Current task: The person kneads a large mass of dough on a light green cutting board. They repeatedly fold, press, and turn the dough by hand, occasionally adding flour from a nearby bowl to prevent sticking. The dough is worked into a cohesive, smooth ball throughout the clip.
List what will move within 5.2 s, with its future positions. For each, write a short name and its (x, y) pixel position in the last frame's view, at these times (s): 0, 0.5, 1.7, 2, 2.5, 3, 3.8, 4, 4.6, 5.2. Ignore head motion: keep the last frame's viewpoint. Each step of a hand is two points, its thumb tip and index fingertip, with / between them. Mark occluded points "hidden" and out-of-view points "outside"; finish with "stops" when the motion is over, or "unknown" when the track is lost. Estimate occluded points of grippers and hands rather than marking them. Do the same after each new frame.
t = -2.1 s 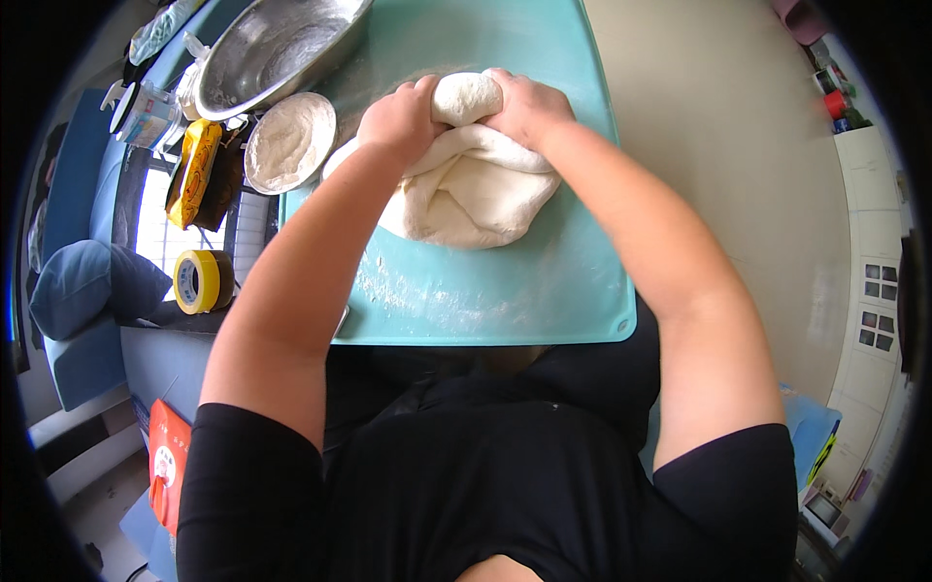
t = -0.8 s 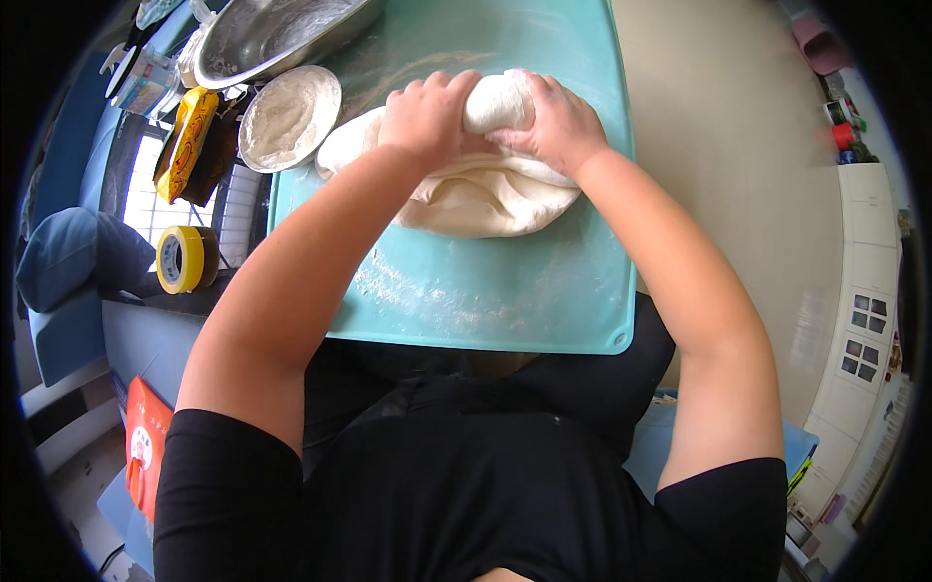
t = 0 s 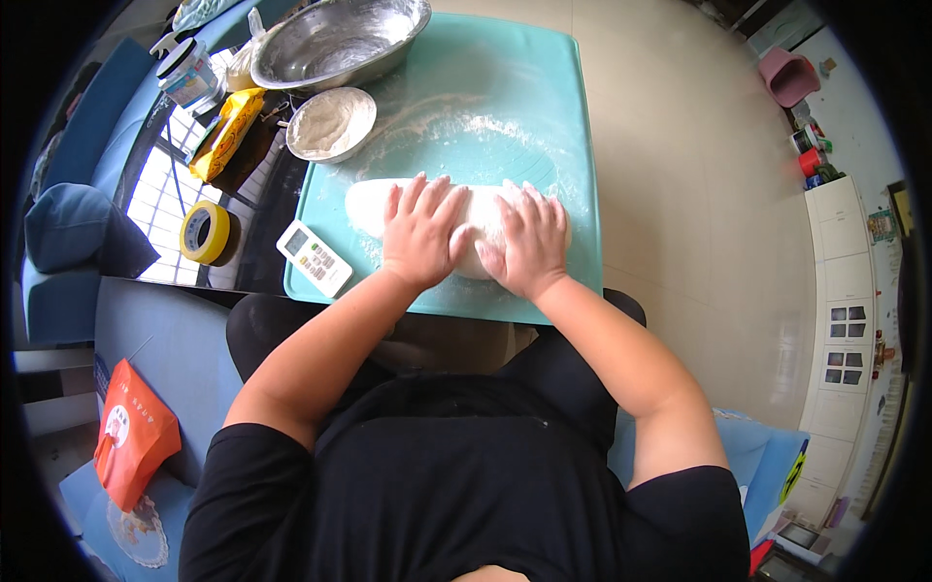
large mass of white dough: (459, 226) (455, 186) (438, 213) (456, 211) (470, 208) (472, 195) (453, 223) (475, 233) (475, 208) (463, 229)
left hand: (468, 228)/(460, 189) (480, 155)/(472, 140) (410, 186)/(410, 192) (488, 222)/(485, 205) (518, 209)/(514, 178) (468, 152)/(476, 154) (433, 158)/(435, 147) (509, 192)/(508, 161) (475, 173)/(473, 116) (451, 230)/(445, 137)
right hand: (483, 242)/(498, 196) (500, 166)/(512, 140) (474, 214)/(457, 239) (503, 241)/(510, 248) (517, 255)/(515, 256) (536, 191)/(544, 197) (482, 186)/(470, 151) (509, 240)/(519, 179) (478, 171)/(494, 119) (484, 220)/(496, 130)

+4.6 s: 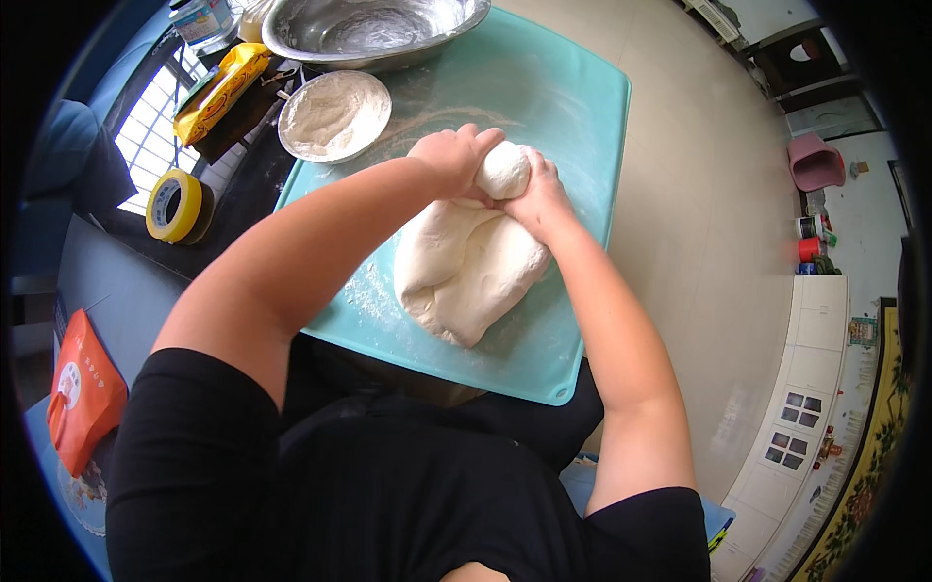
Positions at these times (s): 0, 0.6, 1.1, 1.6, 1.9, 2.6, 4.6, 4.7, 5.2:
large mass of white dough: (473, 244) (456, 277) (457, 264) (456, 228) (460, 278) (446, 247) (455, 250) (449, 252) (452, 277)
left hand: (484, 207)/(499, 142) (443, 276)/(464, 168) (446, 252)/(467, 180) (440, 171)/(455, 136) (454, 278)/(475, 186) (452, 240)/(466, 177) (500, 162)/(508, 145) (502, 186)/(509, 179) (445, 337)/(473, 259)
right hand: (487, 204)/(522, 149) (481, 273)/(524, 174) (472, 266)/(509, 182) (483, 179)/(511, 146) (488, 266)/(522, 209) (445, 236)/(496, 187) (450, 259)/(492, 213) (450, 264)/(492, 217) (453, 321)/(493, 246)

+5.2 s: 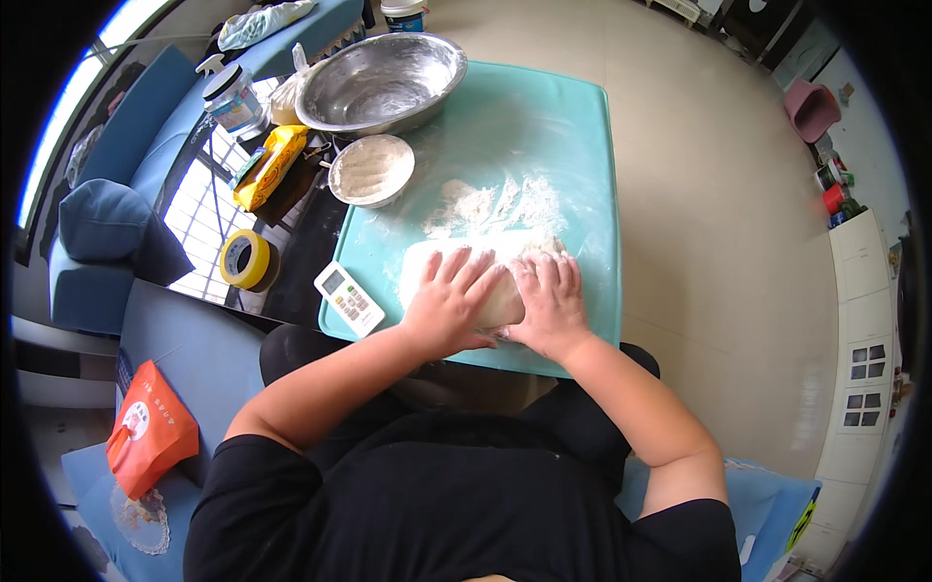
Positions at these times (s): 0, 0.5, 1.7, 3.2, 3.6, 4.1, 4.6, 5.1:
large mass of white dough: (488, 284) (489, 247) (486, 248) (483, 225) (488, 207) (465, 246) (478, 243) (493, 236)
left hand: (491, 338)/(500, 264) (488, 207)/(495, 168) (477, 250)/(476, 195) (485, 235)/(489, 176) (485, 182)/(473, 156) (461, 259)/(430, 241) (536, 265)/(534, 236) (554, 259)/(551, 240)
right hand: (497, 324)/(515, 251) (504, 210)/(518, 171) (516, 259)/(532, 198) (497, 242)/(517, 180) (496, 181)/(530, 160) (482, 281)/(518, 268) (500, 331)/(526, 309) (481, 344)/(504, 326)

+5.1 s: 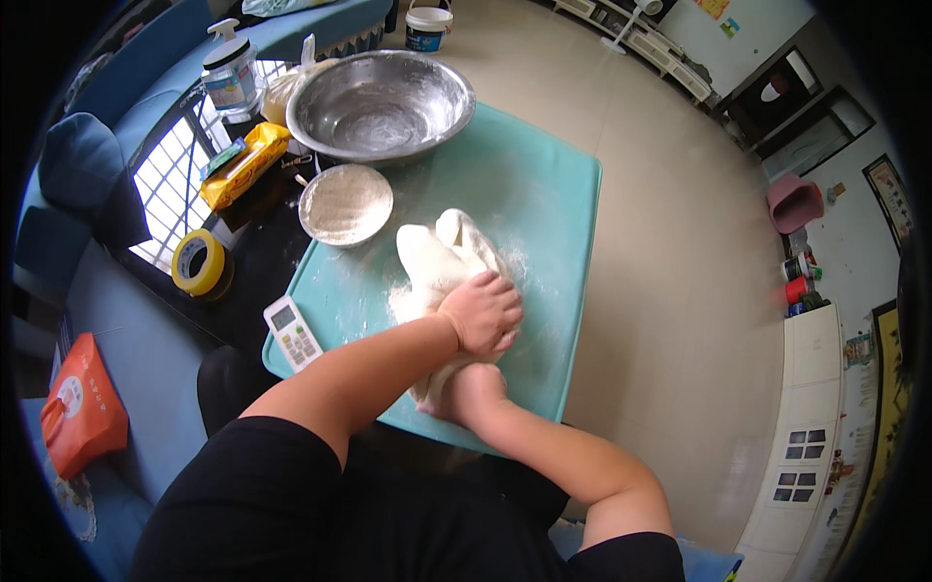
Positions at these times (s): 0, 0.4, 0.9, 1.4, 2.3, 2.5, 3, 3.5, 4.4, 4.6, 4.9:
large mass of white dough: (454, 298) (455, 308) (458, 314) (458, 344) (461, 340) (462, 347) (453, 310) (458, 309) (452, 312) (453, 304) (452, 326)
left hand: (511, 334)/(512, 313) (438, 279)/(427, 258) (450, 218)/(460, 225) (452, 379)/(473, 311) (476, 305)/(472, 242) (458, 375)/(464, 293) (455, 276)/(461, 240) (436, 291)/(453, 243) (452, 279)/(459, 235) (453, 259)/(458, 226) (437, 318)/(455, 261)
right hand: (422, 404)/(448, 388) (502, 346)/(522, 361) (528, 253)/(515, 245) (484, 375)/(496, 290) (490, 302)/(515, 251) (480, 371)/(510, 292) (479, 289)/(505, 246) (483, 301)/(508, 251) (473, 289)/(495, 243) (481, 265)/(496, 233) (475, 327)/(500, 263)

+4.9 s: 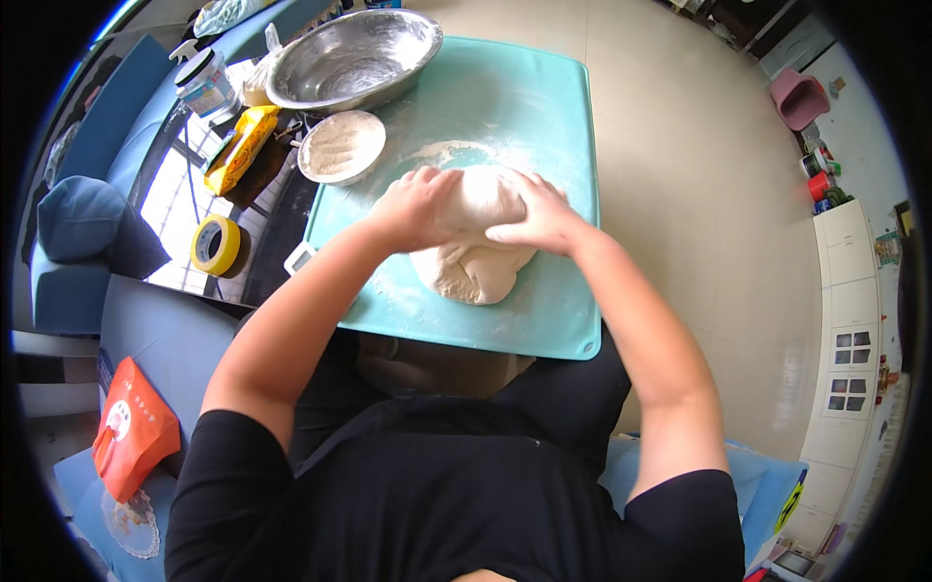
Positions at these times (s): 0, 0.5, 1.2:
large mass of white dough: (472, 233) (475, 270) (466, 211)
left hand: (455, 228)/(460, 169) (470, 301)/(474, 240) (462, 181)/(461, 141)
right hand: (494, 228)/(507, 164) (491, 300)/(494, 238) (488, 187)/(496, 143)

